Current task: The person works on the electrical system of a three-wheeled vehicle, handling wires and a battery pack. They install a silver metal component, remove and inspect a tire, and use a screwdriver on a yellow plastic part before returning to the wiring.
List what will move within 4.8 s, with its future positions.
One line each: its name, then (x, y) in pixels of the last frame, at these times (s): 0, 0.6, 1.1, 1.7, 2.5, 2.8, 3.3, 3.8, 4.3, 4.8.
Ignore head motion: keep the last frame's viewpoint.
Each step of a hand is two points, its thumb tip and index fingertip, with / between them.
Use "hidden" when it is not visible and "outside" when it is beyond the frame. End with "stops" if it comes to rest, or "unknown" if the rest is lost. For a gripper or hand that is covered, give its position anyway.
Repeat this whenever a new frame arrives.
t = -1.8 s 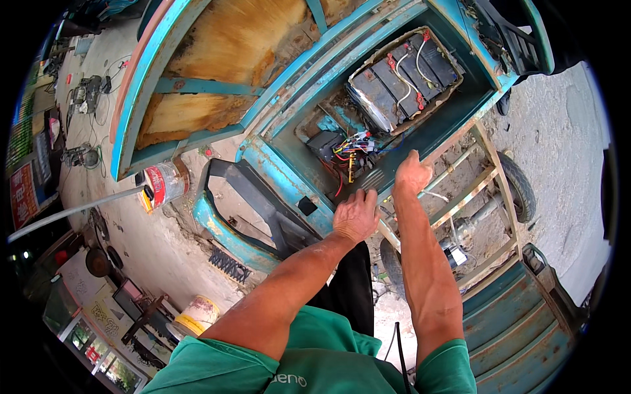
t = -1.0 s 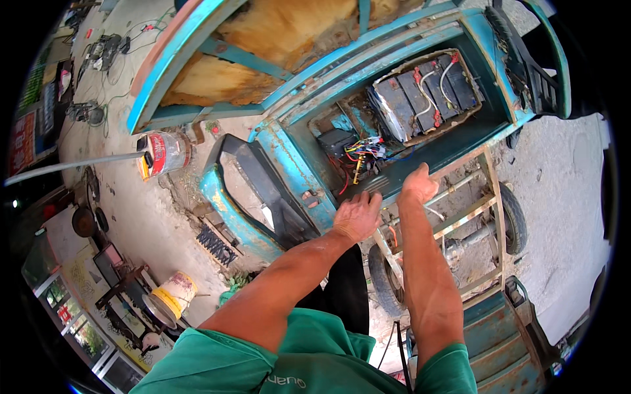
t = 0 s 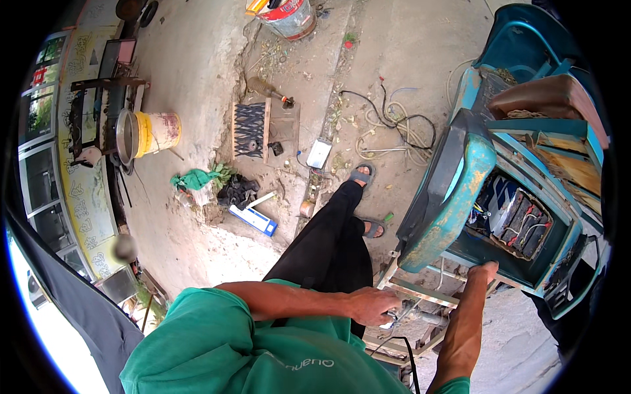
left hand: (388, 318)/(395, 308) (353, 237)/(351, 231) (337, 206)/(334, 204) (333, 216)/(331, 211) (374, 284)/(387, 277) (445, 299)/(458, 287) (452, 265)/(457, 260) (406, 309)/(408, 306) (353, 315)/(355, 311) (331, 315)/(332, 312)
right hand: (497, 258)/(486, 259) (496, 266)/(491, 262) (494, 269)/(489, 266) (493, 262)/(487, 260) (488, 255)/(478, 260) (485, 254)/(478, 261) (488, 249)/(481, 260) (362, 239)/(358, 231) (338, 233)/(339, 227) (323, 239)/(326, 233)

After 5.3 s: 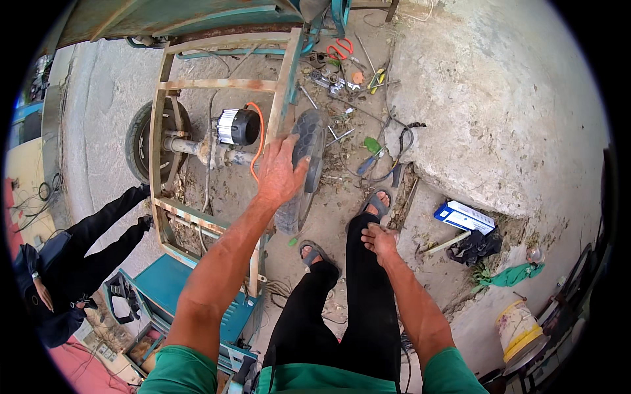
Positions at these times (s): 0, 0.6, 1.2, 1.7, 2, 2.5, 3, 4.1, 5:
silver T-handle socket wrench: hidden hidden hidden (372, 95) (382, 101) (399, 136) (396, 138) (389, 135) (386, 137)
right hand: (372, 224)/(369, 225) (382, 156)/(381, 160) (375, 98)/(379, 84) (377, 122)/(376, 121) (391, 121)/(393, 120) (412, 175)/(411, 179) (412, 173)/(410, 180) (394, 167)/(390, 171) (380, 192)/(380, 194)

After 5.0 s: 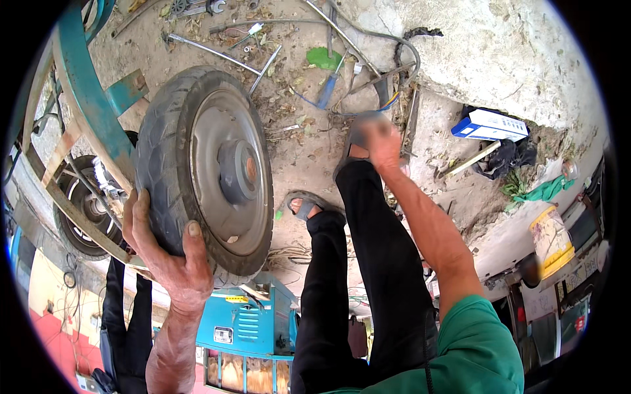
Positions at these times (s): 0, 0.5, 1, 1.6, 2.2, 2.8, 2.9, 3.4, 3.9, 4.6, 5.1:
dark steel T-handle socket wrench: (410, 123) (415, 119) (417, 143) (429, 280) outside outside outside (247, 390) (235, 382) (218, 372) (216, 365)
right hand: (367, 126)/(367, 125) (405, 122)/(412, 127) (405, 151)/(413, 149) (478, 209)/(460, 212) outside/(210, 392) (245, 389)/(251, 386) (250, 386)/(255, 379) (258, 318)/(265, 314) (263, 286)/(263, 286) (262, 293)/(262, 289) (266, 294)/(265, 292)

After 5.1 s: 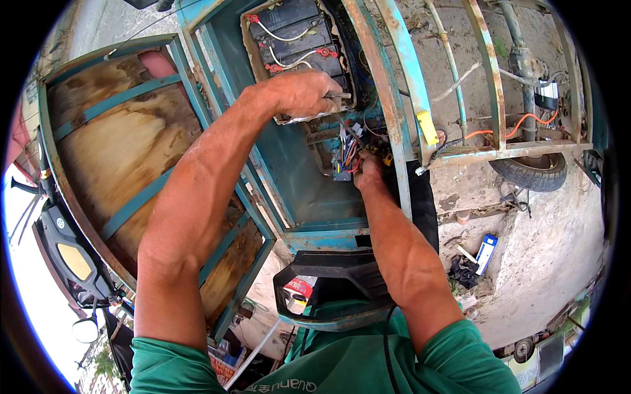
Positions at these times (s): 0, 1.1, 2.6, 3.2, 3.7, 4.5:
left hand: (335, 108)/(329, 104) (342, 86)/(321, 99) (330, 103)/(327, 103) (326, 92)/(320, 96) (323, 95)/(318, 101) (336, 104)/(330, 108)

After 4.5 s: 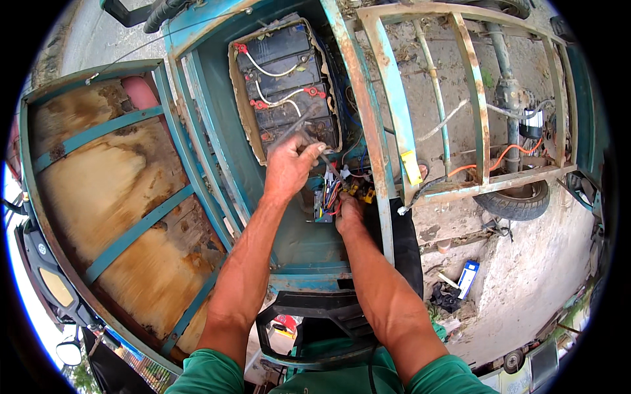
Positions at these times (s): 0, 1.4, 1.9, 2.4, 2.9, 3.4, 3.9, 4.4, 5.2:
dark steel T-handle socket wrench: (320, 155) (275, 120) (273, 110) stops
left hand: (321, 147)/(315, 151) (283, 84)/(270, 89) (315, 116)/(310, 115) (345, 191)/(346, 184) (344, 191)/(351, 182) (346, 195)/(350, 182) (347, 185)/(351, 181) stops

